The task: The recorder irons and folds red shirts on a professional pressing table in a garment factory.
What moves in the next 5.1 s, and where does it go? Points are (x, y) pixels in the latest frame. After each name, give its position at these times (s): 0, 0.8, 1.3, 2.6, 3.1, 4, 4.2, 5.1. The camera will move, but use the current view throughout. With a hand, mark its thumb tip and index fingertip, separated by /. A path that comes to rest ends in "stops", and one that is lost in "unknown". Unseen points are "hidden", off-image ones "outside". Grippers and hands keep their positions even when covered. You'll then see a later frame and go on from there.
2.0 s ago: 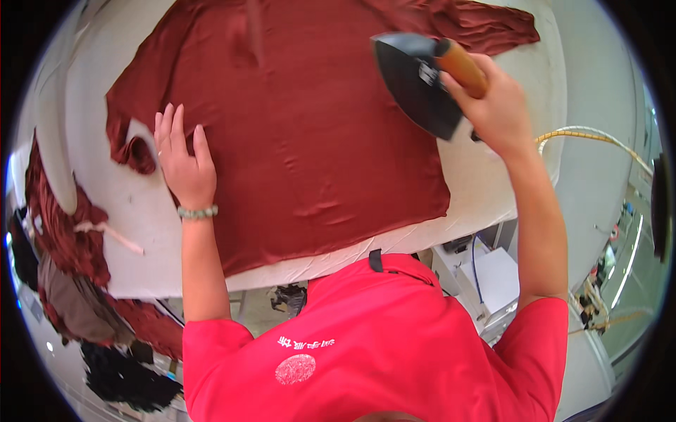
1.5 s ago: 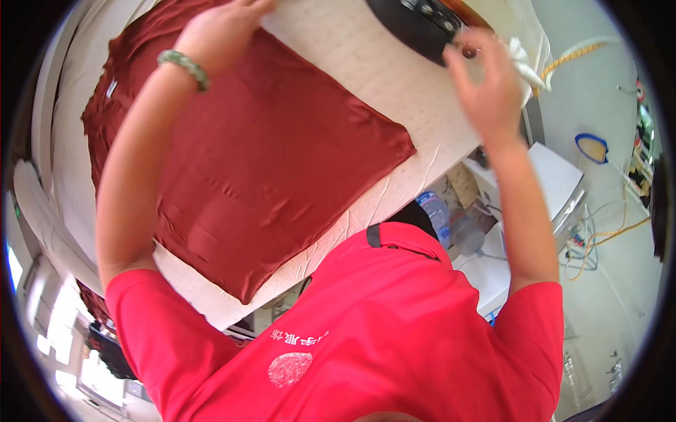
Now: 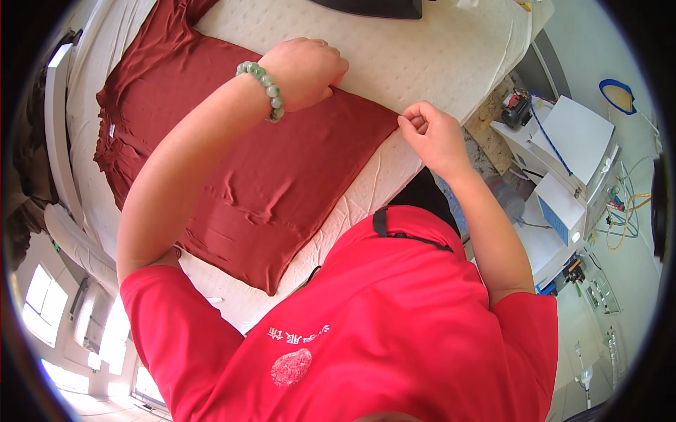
black steam iron with wooden handle: (370, 6) (370, 6) (370, 6) (370, 6) (370, 6) outside (388, 45) (392, 91)
dark red long-sleeved satin shirt: (248, 169) (251, 161) (252, 163) (249, 162) (218, 150) (245, 177) (245, 177) (245, 153)
left hand: (325, 89)/(325, 79) (320, 93)/(318, 77) (329, 99)/(323, 87) (325, 92)/(323, 82) (320, 73)/(324, 67) (390, 110)/(323, 78) (389, 110)/(321, 77) (220, 45)/(224, 32)
right hand: (401, 120)/(407, 120) (402, 124)/(407, 122) (400, 122)/(400, 116) (399, 117)/(400, 116) (400, 118)/(406, 123) outside (402, 33)/(384, 4) (398, 120)/(406, 62)

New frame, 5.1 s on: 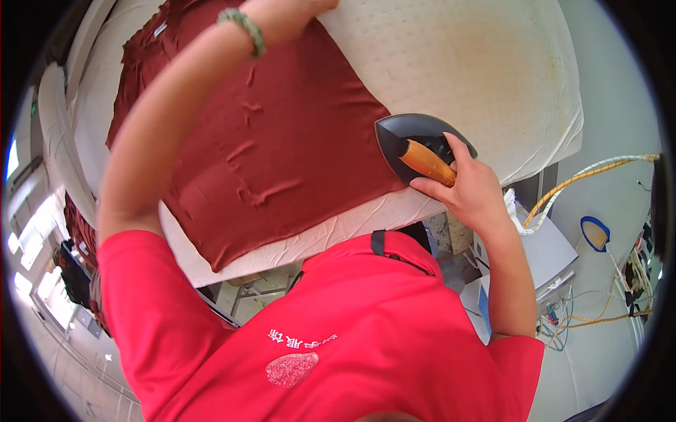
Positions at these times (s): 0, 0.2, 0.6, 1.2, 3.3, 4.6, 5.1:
black steam iron with wooden handle: (420, 153) (418, 148) (381, 99) (409, 51) (289, 128) (300, 150) (300, 150)
dark red long-sleeved satin shirt: (264, 132) (258, 121) (255, 126) (238, 119) (238, 119) (213, 147) (226, 146)
left hand: (315, 26)/(326, 17) (302, 6)/(301, 1) (313, 0)/outside (313, 70)/(306, 36) (235, 232)/(221, 221) (226, 263)/(228, 253) (109, 134)/(105, 122)
right hand: (418, 182)/(448, 139) (414, 180)/(450, 140) (381, 123)/(420, 94) (424, 45)/(450, 53) (372, 61)/(369, 36) (232, 261)/(230, 258) (247, 255)/(244, 254)

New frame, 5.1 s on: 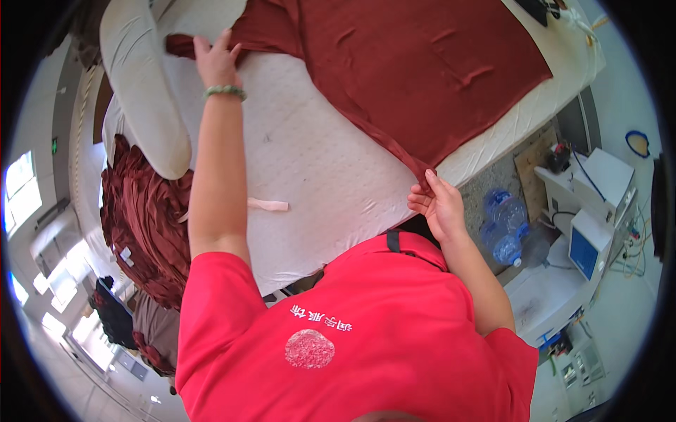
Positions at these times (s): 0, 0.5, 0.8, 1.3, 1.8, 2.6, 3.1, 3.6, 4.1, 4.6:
black steam iron with wooden handle: (536, 8) (536, 8) (536, 8) (536, 8) (536, 8) (536, 8) (536, 8) (522, 21) (508, 34) (494, 47)
dark red long-sleeved satin shirt: (407, 47) (396, 66) (390, 70) (392, 81) (394, 80) (399, 32) stops
left hand: (231, 34)/(214, 36) (294, 36)/(288, 45) (290, 34)/(274, 46) (296, 49)/(282, 63) (289, 53)/(272, 64) (390, 156)/(371, 117) (410, 174)/(383, 129) (384, 147)/(363, 110) (373, 141)/(357, 114) (404, 187)/(378, 147)
right hand: (430, 174)/(420, 180) (429, 172)/(421, 184) (431, 177)/(424, 191) (417, 182)/(409, 194) (407, 190)/(406, 200) (413, 192)/(421, 194) (450, 127)/(434, 104) outside outside (501, 44)/(493, 20)

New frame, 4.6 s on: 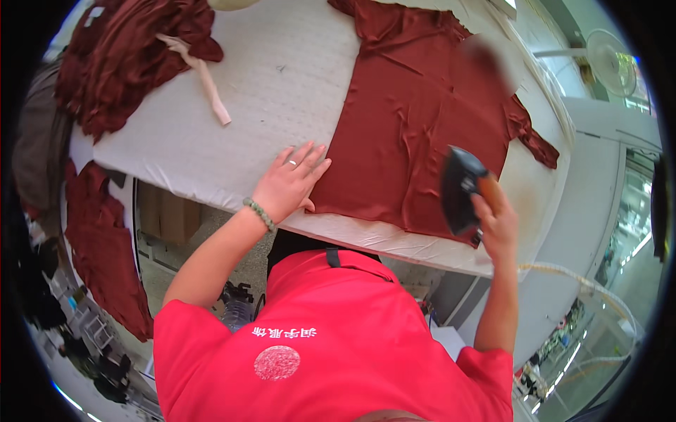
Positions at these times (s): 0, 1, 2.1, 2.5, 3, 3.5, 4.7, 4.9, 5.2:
black steam iron with wooden handle: (467, 192) (346, 166) (344, 231) (376, 162) (456, 127) (519, 201) (515, 202) (510, 202) (509, 186)
dark red long-sleeved satin shirt: (423, 121) (423, 121) (423, 121) (432, 129) (410, 136) (423, 136) (426, 133) (429, 134) (424, 145)
left hand: (311, 207)/(330, 161) (305, 206)/(311, 174) (297, 183)/(288, 169) (322, 211)/(313, 211) (298, 206)/(292, 205) (311, 166)/(285, 161) (334, 156)/(307, 148) (341, 155)/(323, 156) (331, 160)/(329, 163)
right hand: (476, 192)/(486, 179) (350, 182)/(382, 167) (348, 236)/(367, 208) (396, 167)/(409, 145) (465, 146)/(480, 133) (523, 196)/(535, 196) (520, 204)/(533, 198) (518, 202)/(526, 195) (508, 184)/(510, 177)

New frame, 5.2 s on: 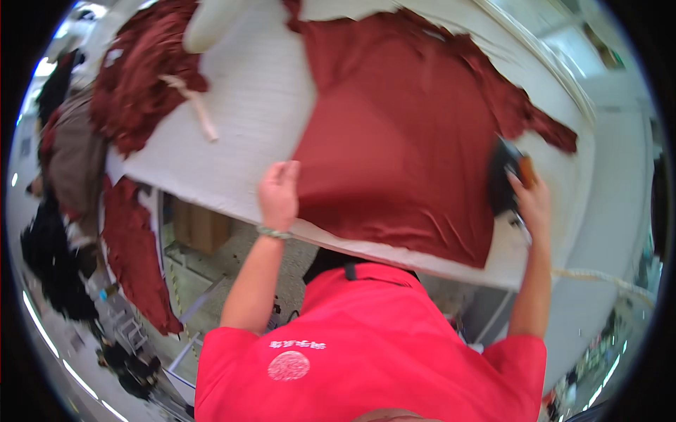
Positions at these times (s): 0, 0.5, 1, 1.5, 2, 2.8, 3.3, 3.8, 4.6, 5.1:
black steam iron with wooden handle: (507, 177) (452, 102) (535, 211) stops
dark red long-sleeved satin shirt: (401, 142) (397, 150) (412, 146) (401, 133) (398, 137) (337, 189) (344, 213) (374, 231) (376, 149) (378, 174)
left hand: (296, 163)/(300, 167) (282, 168)/(288, 177) (317, 78)/(309, 59) (350, 36)/(340, 34) outside (255, 241)/(258, 239) (262, 243)/(276, 236) (284, 162)/(293, 163) (246, 196)/(259, 180) (296, 239)/(297, 228)
right hand: (511, 177)/(516, 170) (462, 106)/(478, 106) (541, 204)/(545, 212) (499, 91)/(509, 90) (569, 72)/(563, 66) (472, 263)/(472, 258) (498, 270)/(499, 266) (551, 195)/(539, 187) (518, 222)/(513, 212) (507, 251)/(512, 235)

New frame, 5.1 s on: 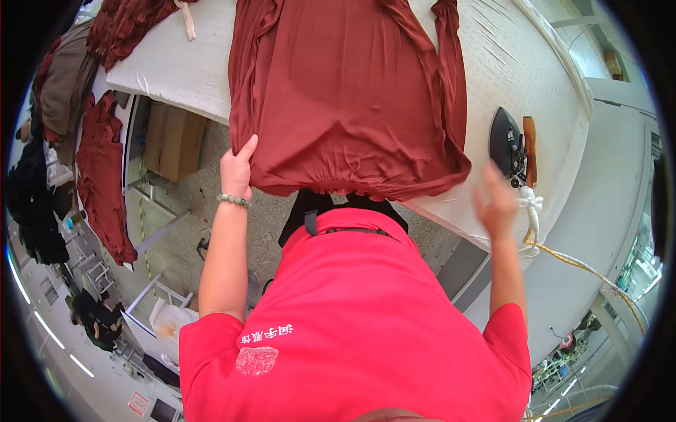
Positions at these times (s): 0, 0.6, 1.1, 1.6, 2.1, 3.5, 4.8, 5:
black steam iron with wooden handle: (511, 146) (496, 126) (367, 59) (378, 93) (488, 112) hidden hidden hidden
dark red long-sleeved satin shirt: (343, 90) (329, 90) (310, 103) (313, 105) (336, 97) (99, 242) (87, 196) (100, 186)
left hand: (245, 134)/(249, 128) (233, 120)/(237, 113) (225, 121)/(239, 114) (218, 127)/(234, 118) (234, 158)/(239, 150) (132, 323)/(131, 318) (76, 225)/(80, 222) (85, 200)/(85, 199)
right hand: (479, 187)/(486, 168) (498, 121)/(508, 143) (365, 47)/(385, 52) (387, 90)/(401, 85) (489, 110)/(499, 113) (65, 121)/(67, 124) (70, 113)/(75, 107) (86, 132)/(86, 120)

